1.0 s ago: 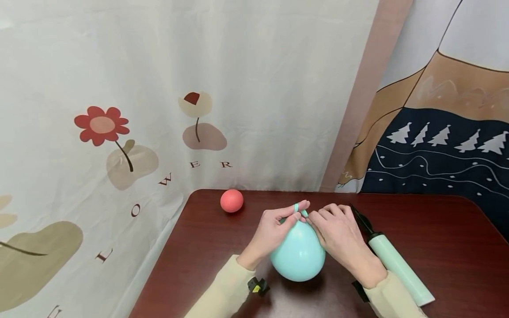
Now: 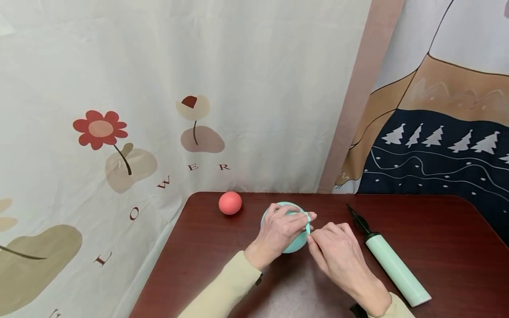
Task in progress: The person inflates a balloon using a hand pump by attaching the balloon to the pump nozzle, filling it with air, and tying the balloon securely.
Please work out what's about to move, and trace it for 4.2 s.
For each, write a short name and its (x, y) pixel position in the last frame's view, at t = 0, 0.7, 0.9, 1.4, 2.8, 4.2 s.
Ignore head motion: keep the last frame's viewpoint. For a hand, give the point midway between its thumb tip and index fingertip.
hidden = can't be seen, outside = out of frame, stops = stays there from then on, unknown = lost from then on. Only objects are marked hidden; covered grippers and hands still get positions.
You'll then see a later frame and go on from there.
light teal balloon: (285, 229) (302, 264) (303, 273) (297, 279) (292, 288) (301, 281)
left hand: (305, 224) (306, 236) (300, 232) (299, 238) (300, 256) (300, 239)
right hand: (306, 243) (308, 226) (301, 230) (300, 236) (306, 255) (302, 241)

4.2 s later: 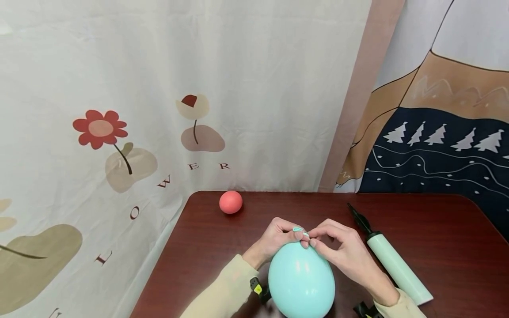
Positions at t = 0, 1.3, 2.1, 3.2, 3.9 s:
light teal balloon: (301, 281) (306, 283) (312, 275) (305, 277) (295, 278)
left hand: (301, 239) (308, 246) (309, 233) (306, 235) (309, 247)
right hand: (302, 241) (314, 253) (315, 236) (311, 235) (313, 239)

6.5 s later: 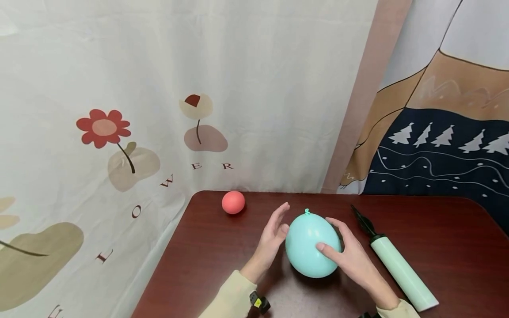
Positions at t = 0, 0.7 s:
light teal balloon: (313, 246) (296, 230)
left hand: (283, 213) (285, 230)
right hand: (316, 230) (311, 221)

